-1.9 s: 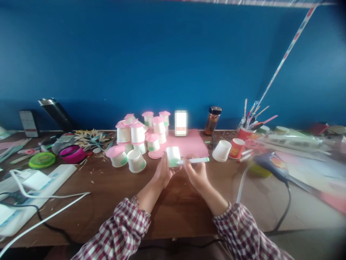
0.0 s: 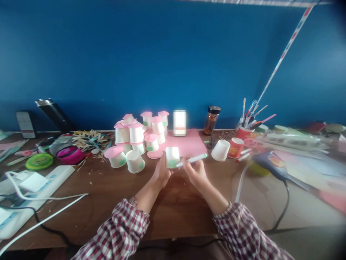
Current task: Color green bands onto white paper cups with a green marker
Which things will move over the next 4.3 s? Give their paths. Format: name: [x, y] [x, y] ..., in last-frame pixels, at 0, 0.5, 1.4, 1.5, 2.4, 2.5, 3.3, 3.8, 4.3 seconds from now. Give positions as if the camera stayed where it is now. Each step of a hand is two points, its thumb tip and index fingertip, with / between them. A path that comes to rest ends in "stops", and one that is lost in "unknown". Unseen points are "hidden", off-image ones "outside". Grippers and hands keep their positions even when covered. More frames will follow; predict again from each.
right hand: [183, 159]/[183, 165] [183, 160]/[183, 164] [181, 163]/[181, 165] [181, 163]/[181, 165] [179, 165]/[179, 167] [179, 165]/[179, 167] [183, 160]/[182, 160] stops

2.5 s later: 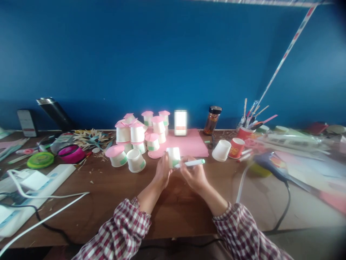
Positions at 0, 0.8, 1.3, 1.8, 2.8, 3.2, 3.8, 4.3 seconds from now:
right hand: [180, 165]/[180, 167] [184, 160]/[184, 160] [184, 160]/[184, 163] [184, 160]/[184, 164] [186, 159]/[186, 163] [185, 159]/[185, 163] [185, 160]/[185, 165] [185, 162]/[186, 166]

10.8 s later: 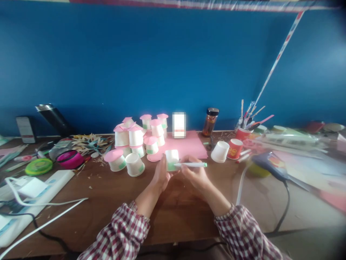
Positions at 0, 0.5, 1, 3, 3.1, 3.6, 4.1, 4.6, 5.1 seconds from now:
right hand: [181, 167]/[181, 166] [181, 166]/[180, 167] [180, 166]/[180, 167] [180, 168]/[180, 169] [182, 165]/[182, 167] [186, 158]/[186, 156] [185, 163]/[185, 165] [185, 161]/[185, 161] [187, 159]/[186, 160]

